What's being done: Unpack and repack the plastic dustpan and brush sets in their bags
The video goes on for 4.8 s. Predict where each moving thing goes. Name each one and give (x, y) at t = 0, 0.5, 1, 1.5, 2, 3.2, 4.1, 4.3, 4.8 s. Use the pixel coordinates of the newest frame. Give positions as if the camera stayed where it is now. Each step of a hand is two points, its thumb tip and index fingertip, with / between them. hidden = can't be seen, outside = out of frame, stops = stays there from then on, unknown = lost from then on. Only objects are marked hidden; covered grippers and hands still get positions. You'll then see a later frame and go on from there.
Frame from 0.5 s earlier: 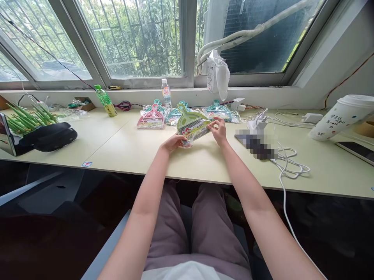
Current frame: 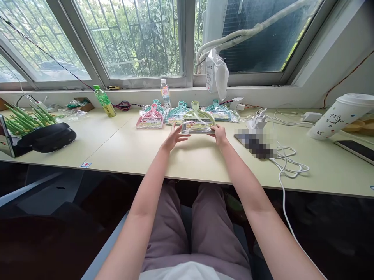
bagged green dustpan and brush set: (198, 121) (192, 122) (177, 116) (178, 104) (179, 103) (179, 98) stops
teal dustpan: (219, 112) (219, 112) (219, 112) (219, 112) (217, 110) (195, 129) (194, 122) stops
teal hand brush: (219, 114) (219, 114) (219, 114) (219, 114) (217, 112) (194, 130) (194, 123) stops
colorful paper label: (221, 117) (221, 117) (221, 117) (221, 117) hidden (195, 132) (195, 127) (194, 126) (197, 124)
clear plastic bag: (223, 115) (223, 115) (223, 115) (223, 115) (221, 114) (195, 128) (194, 122) (192, 123) (194, 119)
left hand: (186, 129)/(178, 120) (185, 128)/(175, 121) (167, 125)/(166, 119) (168, 115)/(173, 110) (177, 119)/(181, 119) (186, 116)/(196, 129) (183, 122)/(185, 114) stops
right hand: (210, 127)/(211, 126) (206, 129)/(207, 127) (190, 126)/(192, 124) (187, 116)/(190, 111) (206, 109)/(214, 106) (205, 131)/(203, 135) (193, 140)/(189, 133) (200, 130)/(200, 121) (203, 125)/(202, 130)

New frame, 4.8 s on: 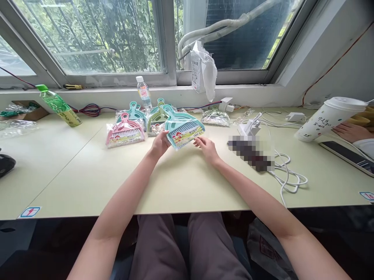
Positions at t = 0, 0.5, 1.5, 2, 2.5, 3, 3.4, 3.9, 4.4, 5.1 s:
teal dustpan: (183, 128) (192, 132) (193, 134) (186, 137) (192, 147) (197, 146) (198, 150) (199, 150) (177, 132) (183, 154)
teal hand brush: (183, 129) (193, 134) (194, 135) (186, 137) (191, 147) (201, 145) (201, 149) (201, 149) (209, 140) (213, 153)
colorful paper label: (187, 136) (198, 138) (201, 136) (222, 130) (227, 130) stops
clear plastic bag: (184, 132) (189, 133) (133, 128) stops
left hand: (169, 131)/(173, 125) (182, 141)/(186, 144) (166, 129)/(174, 132) (175, 136)/(174, 138) (188, 139)/(187, 145) (182, 130)/(188, 132) (196, 140)/(196, 132) (195, 138)/(196, 131) (163, 124)/(166, 124) (174, 142)/(168, 147)
right hand: (195, 138)/(194, 142) (203, 136)/(205, 134) (205, 136)/(206, 133) (217, 129)/(213, 134) (192, 141)/(195, 140) (200, 137)/(202, 138) (197, 139)/(199, 139) (198, 137)/(200, 136) (207, 129)/(208, 133) (208, 145)/(211, 145)

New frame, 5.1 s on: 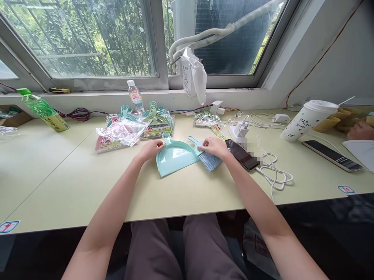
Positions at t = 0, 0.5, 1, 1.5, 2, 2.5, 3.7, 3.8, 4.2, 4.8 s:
teal dustpan: (176, 157) (198, 166) (197, 163) (194, 163) (190, 155) (184, 144) (182, 141) (183, 141) (184, 139) (183, 137)
teal hand brush: (205, 155) (196, 163) (195, 163) (192, 163) (190, 155) (184, 144) (182, 143) (182, 142) (183, 140) (183, 138)
colorful paper label: (217, 131) (217, 131) (217, 131) (217, 131) (217, 131) (218, 130) (190, 141) (188, 147) (188, 146) (188, 142)
left hand: (167, 145)/(160, 151) (186, 156)/(181, 161) (180, 156)/(186, 148) (175, 151)/(184, 151) (178, 141)/(179, 130) (177, 144)/(177, 139) (176, 141)/(178, 139) (179, 145)/(179, 139) (181, 148)/(178, 137) (180, 144)/(176, 135)
right hand: (200, 147)/(203, 147) (190, 151)/(193, 150) (185, 153)/(189, 153) (183, 152)/(186, 153) (186, 143)/(189, 144) (213, 139)/(214, 134) (192, 140)/(188, 129) (183, 148)/(180, 136) (183, 149)/(181, 136) (188, 142)/(190, 137)

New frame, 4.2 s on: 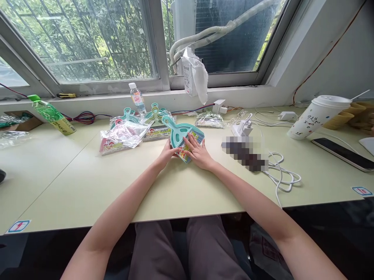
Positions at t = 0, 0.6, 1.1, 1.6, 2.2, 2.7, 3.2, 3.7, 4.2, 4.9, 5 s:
teal dustpan: (185, 140) (184, 138) (188, 137) (192, 133) (186, 142) (180, 144) (184, 138) (189, 132) stops
teal hand brush: (184, 141) (185, 139) (188, 138) (193, 134) (186, 142) (180, 144) (184, 138) (189, 133) stops
colorful paper label: (189, 147) (189, 142) (193, 140) (197, 135) (190, 144) (184, 146) (188, 142) (192, 135) stops
clear plastic bag: (126, 134) (126, 134) (125, 136) (151, 124) (154, 124) (156, 123) (164, 123) (173, 123) (176, 127) (179, 124) (179, 123)
left hand: (183, 149)/(179, 138) (181, 145)/(177, 136) (156, 135)/(154, 130) (148, 137)/(156, 137) (159, 142)/(158, 135) (156, 135)/(158, 135) unknown
right hand: (184, 150)/(183, 137) (190, 142)/(192, 138) (193, 143)/(197, 138) (198, 139)/(202, 135) (193, 146)/(195, 139) (187, 147)/(190, 141) (189, 144)/(193, 138) (193, 139)/(198, 136) stops

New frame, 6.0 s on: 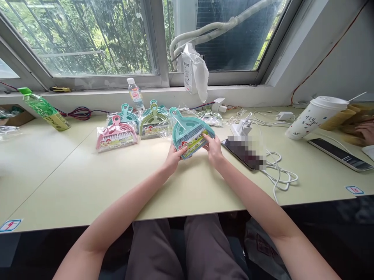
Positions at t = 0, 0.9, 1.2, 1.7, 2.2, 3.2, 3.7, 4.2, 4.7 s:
teal dustpan: (191, 133) (196, 125) (189, 130) (191, 128) (191, 128) (179, 133) (184, 139) (190, 136) (171, 136)
teal hand brush: (191, 135) (196, 127) (189, 132) (191, 130) (191, 129) (179, 134) (184, 139) (190, 137) (171, 138)
colorful paper label: (195, 144) (198, 135) (192, 140) (194, 138) (194, 138) (181, 139) (186, 142) (191, 143) (171, 145)
clear plastic bag: (189, 129) (196, 124) (188, 128) (191, 127) (191, 128) (178, 136) (184, 140) (190, 137) (171, 138)
left hand: (191, 147)/(185, 140) (197, 150)/(199, 146) (179, 135)/(178, 132) (187, 140)/(186, 136) (187, 142)/(185, 139) (171, 141)/(172, 139) (176, 145)/(178, 143) (182, 145)/(183, 133) (156, 143)/(157, 137)
right hand: (203, 134)/(207, 133) (205, 131)/(210, 127) (199, 133)/(204, 130) (202, 133)/(206, 129) (200, 133)/(204, 130) (199, 136)/(199, 137) (201, 135)/(200, 137) (202, 138)/(204, 130) (185, 140)/(189, 133)

